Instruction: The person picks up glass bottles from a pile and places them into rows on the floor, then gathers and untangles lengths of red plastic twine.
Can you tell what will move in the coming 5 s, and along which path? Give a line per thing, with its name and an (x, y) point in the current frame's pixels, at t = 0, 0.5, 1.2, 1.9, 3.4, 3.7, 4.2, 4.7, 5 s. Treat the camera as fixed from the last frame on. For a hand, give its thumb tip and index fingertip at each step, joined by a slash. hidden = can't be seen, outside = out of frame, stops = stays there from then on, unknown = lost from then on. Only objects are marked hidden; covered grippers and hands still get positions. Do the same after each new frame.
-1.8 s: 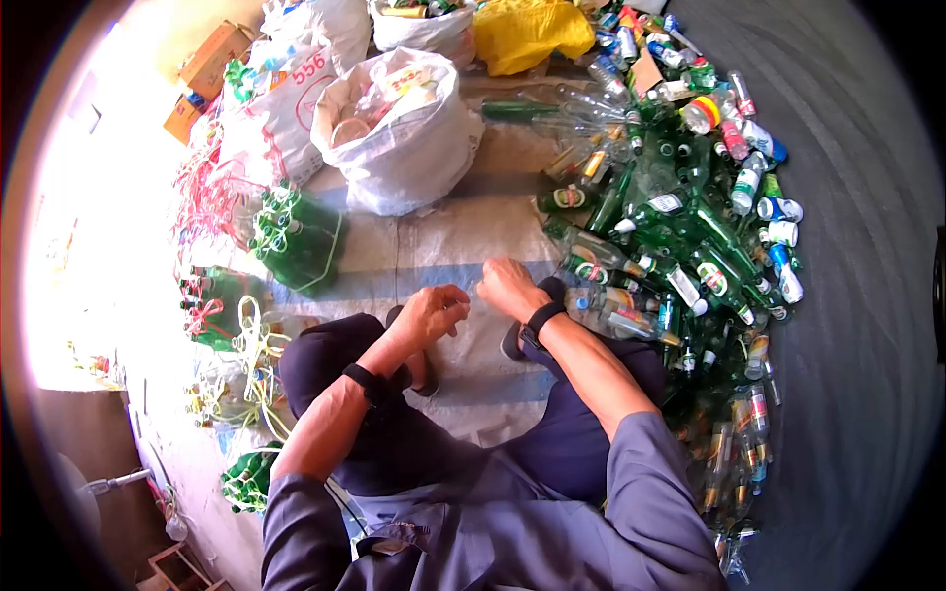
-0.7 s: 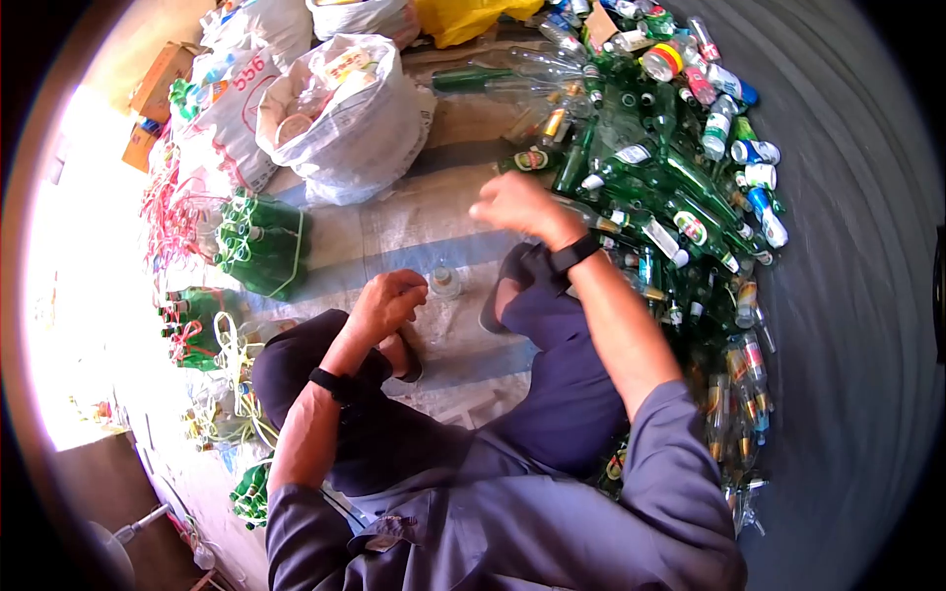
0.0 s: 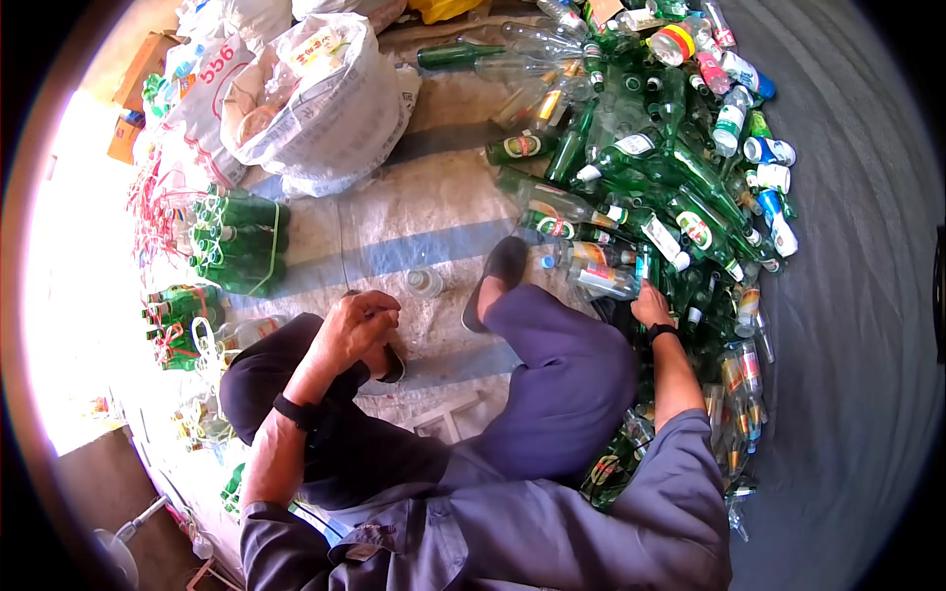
clear glass bottle with gold neck: (603, 279) (594, 275) (588, 278) (434, 236) (372, 295) (377, 289) stops
left hand: (392, 314)/(395, 310) (401, 314)/(403, 310) (380, 314)/(384, 308) (346, 325)/(356, 315) (372, 295)/(364, 283) (382, 289)/(373, 277) stops
right hand: (639, 296)/(642, 278) (629, 311)/(635, 303) (611, 302)/(627, 297) (469, 231)/(490, 222) (371, 279)/(390, 269) (369, 282)/(392, 275) (373, 301)/(387, 281) (389, 294)/(408, 280) (410, 292)/(422, 277)

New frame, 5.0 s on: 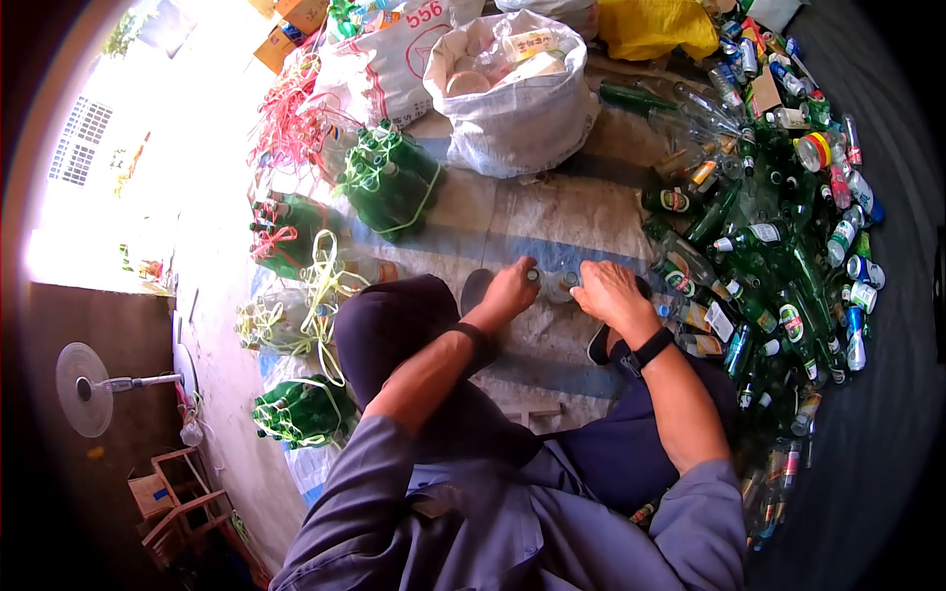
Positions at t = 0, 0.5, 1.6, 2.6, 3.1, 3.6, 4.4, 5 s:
clear glass bottle with red label: (690, 262) (690, 262) (690, 262) (690, 262) (683, 255) (680, 257) (636, 259) (603, 276)
left hand: (539, 273)/(533, 260) (537, 276)/(536, 263) (532, 283)/(527, 250) (538, 252)/(545, 238) (557, 285)/(571, 256) (556, 289)/(566, 258) (548, 265)/(558, 246) (545, 266)/(556, 249)
right hand: (577, 287)/(590, 278) (566, 277)/(567, 277) (572, 277)/(573, 275) (691, 263)/(700, 270) (695, 274)/(707, 252) (690, 279)/(704, 262) (630, 254)/(654, 272) (604, 257)/(597, 269)

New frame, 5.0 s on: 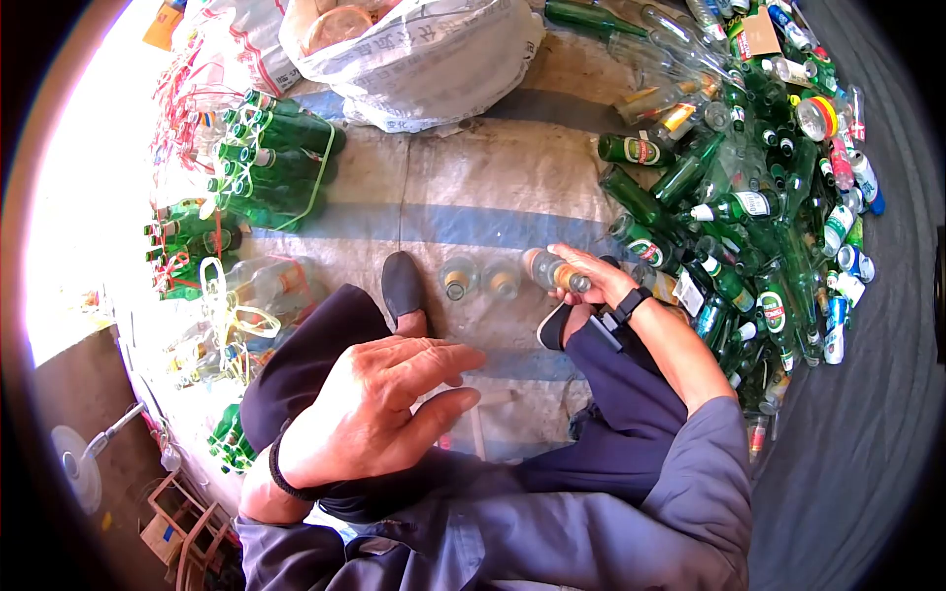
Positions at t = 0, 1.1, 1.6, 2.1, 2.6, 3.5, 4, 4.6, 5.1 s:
clear glass bottle with orange label: (665, 319) (665, 319) (665, 319) (665, 319) (664, 318) (641, 320) (658, 319) (666, 352) (680, 352)
left hand: (461, 392)/(475, 357) (489, 407)/(502, 368) (515, 427)/(532, 393) (558, 423)/(564, 392) (558, 412)/(568, 378) (547, 417)/(558, 381) (553, 417)/(562, 380) (551, 422)/(563, 390) (541, 408)/(543, 379)
right hand: (553, 245)/(544, 256) (548, 247)/(535, 265) (722, 232)/(710, 233) (673, 345)/(665, 353) (658, 306)/(654, 312) (639, 315)/(631, 327) (641, 315)/(638, 329) (654, 337)/(647, 342) (663, 341)/(664, 343)

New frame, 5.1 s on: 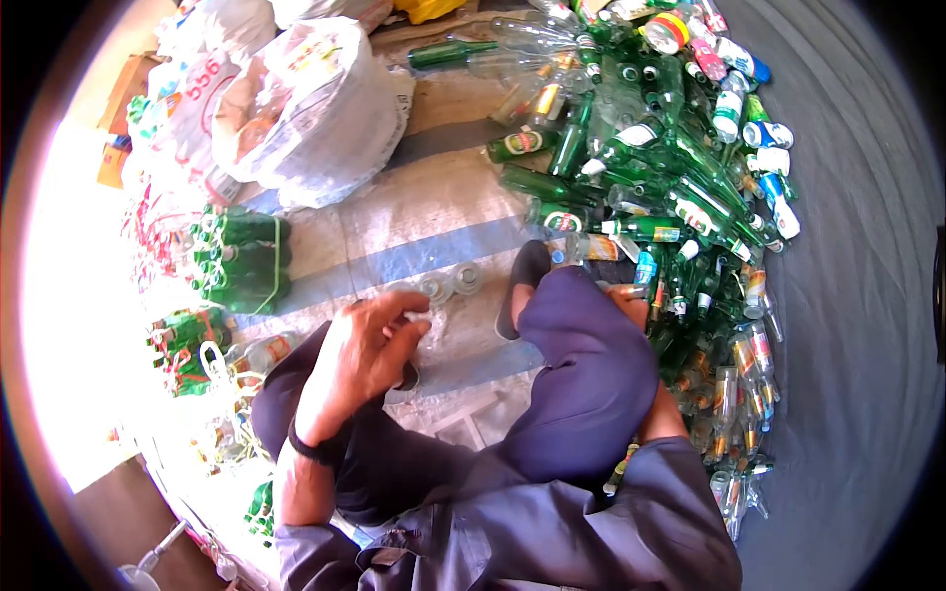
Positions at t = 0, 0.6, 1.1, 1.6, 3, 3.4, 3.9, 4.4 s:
clear glass bottle with orange label: (627, 293) (584, 275) (432, 390) (410, 369) (414, 333) (419, 335) (419, 336) (408, 335)
left hand: (417, 322)/(418, 305) (400, 334)/(400, 308) (451, 416)/(440, 391) (419, 373)/(408, 365) (408, 335)/(394, 323) (413, 339)/(395, 326) (410, 347)/(393, 331) (406, 341)/(389, 332)
right hand: (605, 289)/(608, 291) (592, 286)/(605, 253) (448, 400)/(461, 386) (460, 400)/(463, 399) (457, 413)/(457, 407) (454, 412)/(458, 409) stops

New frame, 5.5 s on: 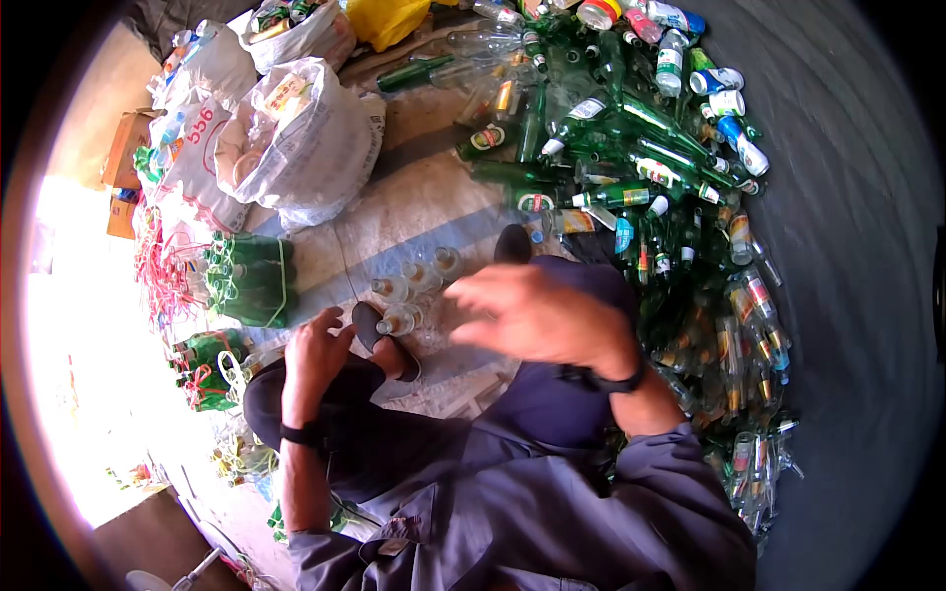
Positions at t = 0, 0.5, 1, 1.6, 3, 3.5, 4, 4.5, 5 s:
clear glass bottle with orange and red label: (569, 222) (569, 222) (571, 221) (584, 235) (583, 261) hidden hidden hidden hidden
green glass bottle with white cap: (616, 197) (616, 197) (616, 197) (616, 197) (600, 213) (578, 231) (573, 227) (573, 227) hidden
left hand: (349, 325)/(339, 310) (321, 309)/(319, 297) (340, 285)/(337, 271) (348, 286)/(343, 271) (368, 289)/(363, 271) unknown
right hand: (467, 333)/(459, 291) (554, 229)/(563, 212) (554, 231)/(554, 204) (578, 243)/(598, 236) (634, 217)/(610, 224) (607, 220)/(603, 230) (589, 259)/(594, 266) (566, 312)/(571, 308) (557, 330)/(561, 328)

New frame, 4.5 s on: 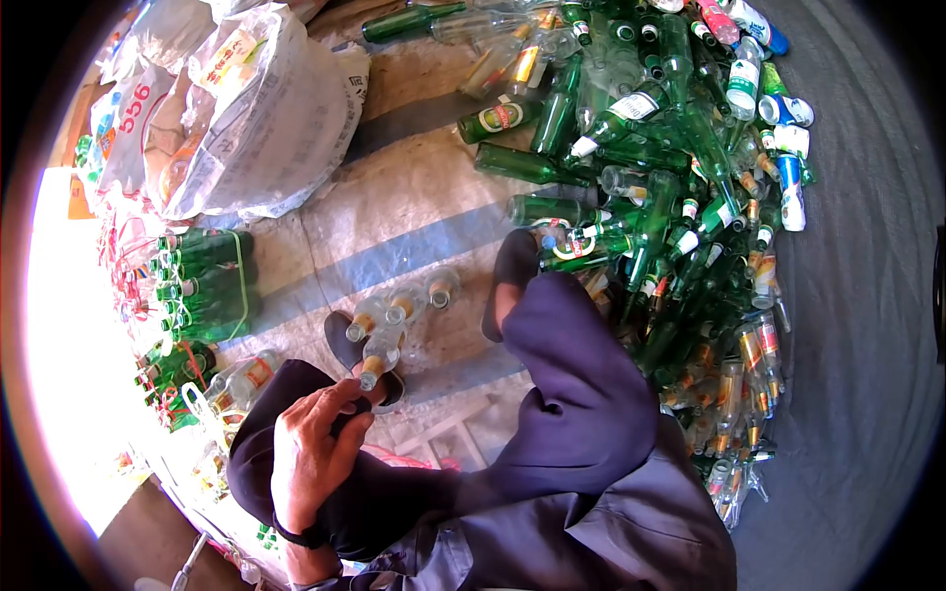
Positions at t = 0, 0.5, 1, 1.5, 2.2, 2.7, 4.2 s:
clear glass bottle with orange and red label: hidden hidden hidden hidden (699, 312) (446, 500) (428, 386)
left hand: (365, 417)/(356, 386) (368, 419)/(357, 386) (369, 428)/(359, 398) (380, 443)/(366, 414) (377, 455)/(373, 423) (343, 532)/(341, 424) (418, 433)/(407, 401)
right hand: (568, 329)/(573, 324) (558, 354)/(561, 350) (589, 357)/(589, 354) (599, 373)/(596, 369) (699, 383)/(679, 366) outside/(463, 534) (420, 398)/(421, 383)

